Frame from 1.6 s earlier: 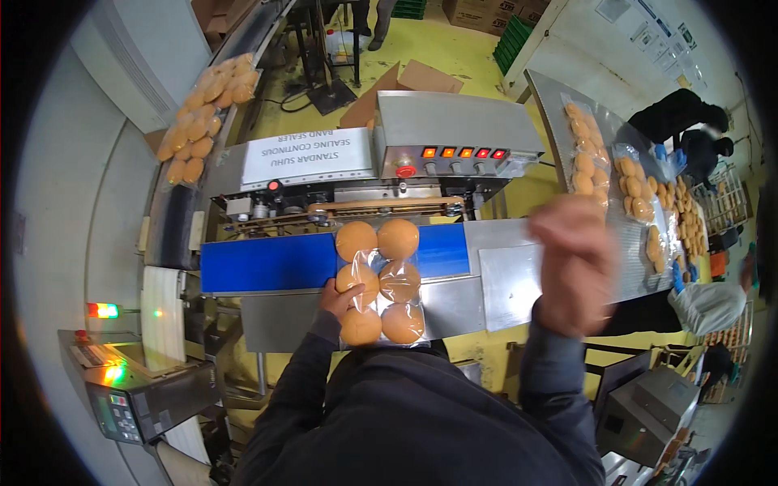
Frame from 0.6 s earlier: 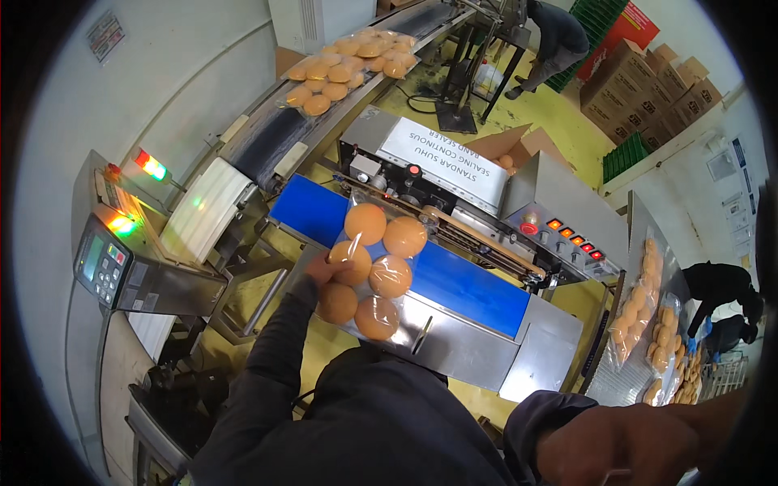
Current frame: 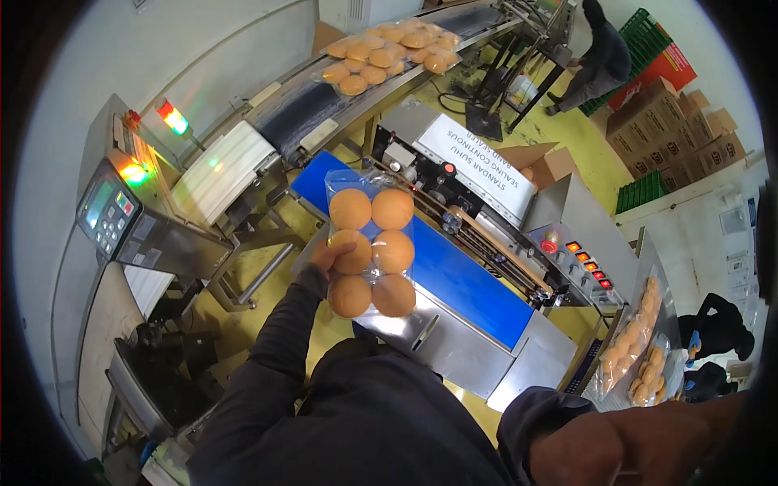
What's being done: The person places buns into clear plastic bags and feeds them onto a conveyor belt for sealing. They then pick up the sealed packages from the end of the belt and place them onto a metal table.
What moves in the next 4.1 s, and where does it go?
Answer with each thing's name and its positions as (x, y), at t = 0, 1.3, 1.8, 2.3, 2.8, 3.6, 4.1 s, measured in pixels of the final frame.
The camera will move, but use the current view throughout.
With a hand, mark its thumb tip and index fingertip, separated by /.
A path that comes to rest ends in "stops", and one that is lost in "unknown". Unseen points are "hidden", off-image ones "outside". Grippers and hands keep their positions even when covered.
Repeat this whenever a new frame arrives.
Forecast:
clear bag of six buns: (371, 252) (129, 284) (182, 186) (258, 144) (315, 92) stops
left hand: (354, 244)/(353, 234) (146, 293)/(150, 292) (253, 366)/(251, 369) (250, 356)/(245, 355) (187, 285)/(202, 261) outside (683, 451)/(685, 458)

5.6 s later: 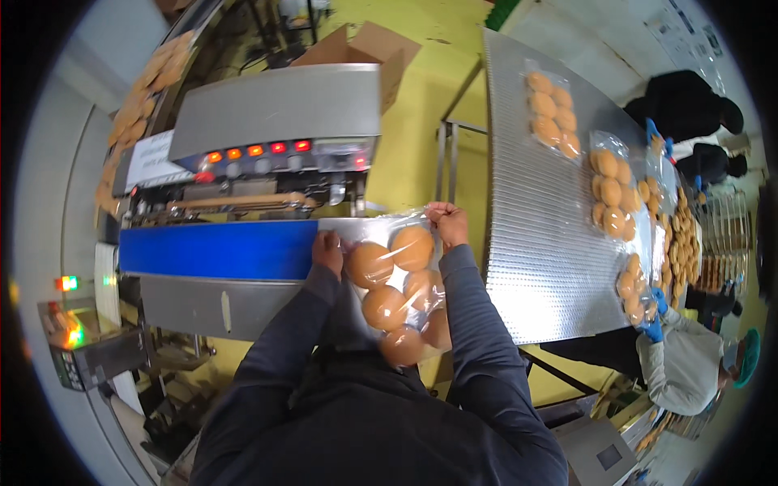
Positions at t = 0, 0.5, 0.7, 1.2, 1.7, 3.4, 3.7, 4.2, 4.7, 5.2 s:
clear bag of six buns: (401, 292) (362, 286) (361, 279) (376, 271) (379, 275) (264, 281) (242, 279) (217, 258) (192, 251) (185, 261)
left hand: (339, 234)/(341, 237) (330, 218)/(331, 227) (322, 211)/(323, 219) (348, 205)/(349, 207) (343, 204)/(346, 210) (260, 277)/(251, 269) (232, 278)/(233, 265) (198, 250)/(210, 248) (195, 244)/(209, 244) (153, 279)/(168, 275)
right hand: (433, 214)/(433, 208) (412, 209)/(409, 211) (412, 205)/(407, 207) (436, 206)/(430, 209) (434, 201)/(429, 203) (306, 260)/(325, 244) (286, 287)/(297, 281) (310, 314)/(311, 311) (310, 319)/(316, 311) (287, 311)/(290, 311)

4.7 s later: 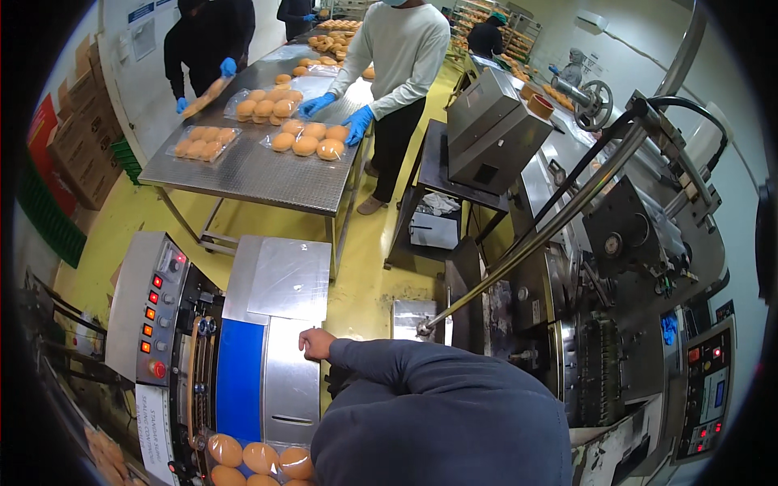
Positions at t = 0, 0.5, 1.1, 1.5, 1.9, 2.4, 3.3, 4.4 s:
clear bag of six buns: (258, 465) (273, 478) outside outside outside outside outside hidden
left hand: (245, 453)/(251, 446) outside outside outside outside outside outside (356, 364)/(354, 365)
right hand: (310, 352)/(304, 347) (299, 370)/(300, 367) (266, 433)/(264, 434) outside outside outside outside (269, 216)/(266, 216)

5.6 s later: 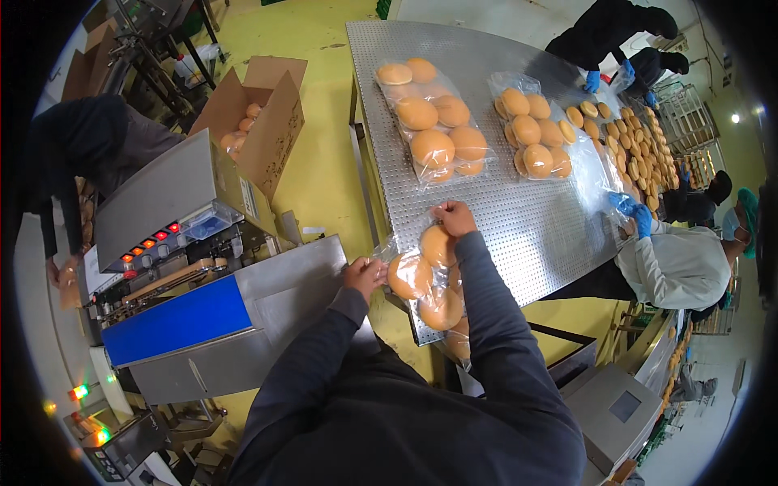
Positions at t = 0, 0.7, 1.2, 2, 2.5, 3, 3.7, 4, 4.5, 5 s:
clear bag of six buns: (435, 286) (296, 331) (283, 320) (292, 308) (276, 312) (246, 321) (195, 347) (177, 351) (162, 352) (146, 359)
left hand: (378, 260)/(380, 263) (251, 278)/(255, 287) (242, 263)/(246, 268) (257, 249)/(262, 254) (242, 266)/(247, 270) (212, 278)/(215, 282) (204, 335)/(204, 329) (187, 339)/(187, 330) (165, 337)/(164, 329) (144, 342)/(149, 336)
right hand: (435, 210)/(438, 212) (319, 234)/(317, 237) (318, 224)/(319, 231) (333, 215)/(333, 218) (319, 219)/(320, 221) (278, 231)/(281, 234) (239, 320)/(252, 305) (232, 341)/(236, 337) (233, 343)/(239, 347) (230, 342)/(234, 342)

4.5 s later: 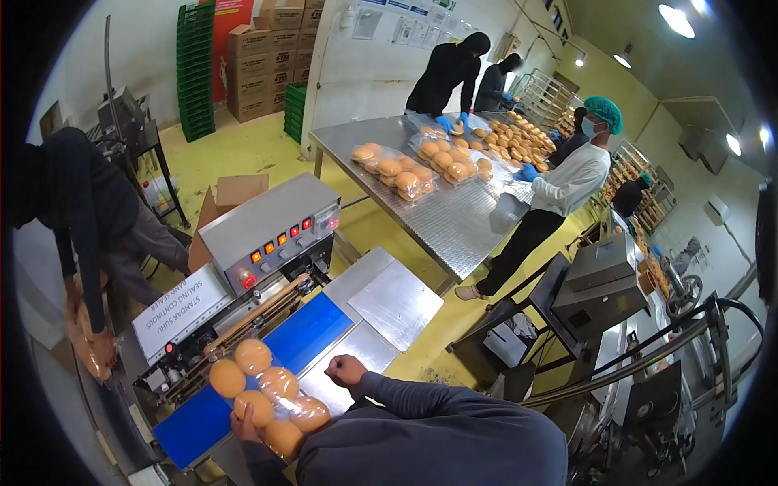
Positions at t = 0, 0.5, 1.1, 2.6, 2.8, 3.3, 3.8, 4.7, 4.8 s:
clear bag of six buns: (265, 396) (238, 413) (238, 431) hidden outside (138, 459) (122, 438) stops
left hand: (247, 405)/(240, 402) (224, 416)/(224, 414) (226, 455)/(233, 445) outside outside outside outside (392, 394)/(392, 396) (396, 389)/(395, 391)
right hand: (327, 370)/(333, 373) (324, 371)/(327, 371) (320, 380)/(326, 383) outside outside (123, 411)/(122, 407) (271, 431)/(272, 429) (395, 184)/(396, 182) (385, 170)/(387, 168)

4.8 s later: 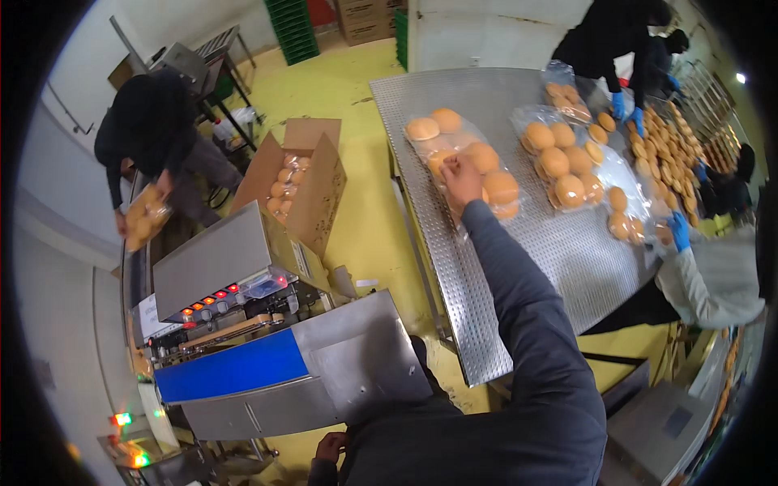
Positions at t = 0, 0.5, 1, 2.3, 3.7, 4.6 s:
overlapping clear bags of buns: (463, 164) (449, 174) (464, 236) (513, 328) (499, 325) (492, 313)
left hand: (342, 438)/(344, 437) (360, 447)/(358, 441) (414, 290)/(412, 282) (448, 307)/(447, 312) (436, 280)/(436, 288) (429, 262)/(428, 269)
right hand: (444, 169)/(449, 164) (422, 120)/(430, 114) (429, 182)/(434, 177) (493, 269)/(486, 258) (508, 275)/(506, 266) (516, 250)/(516, 254)

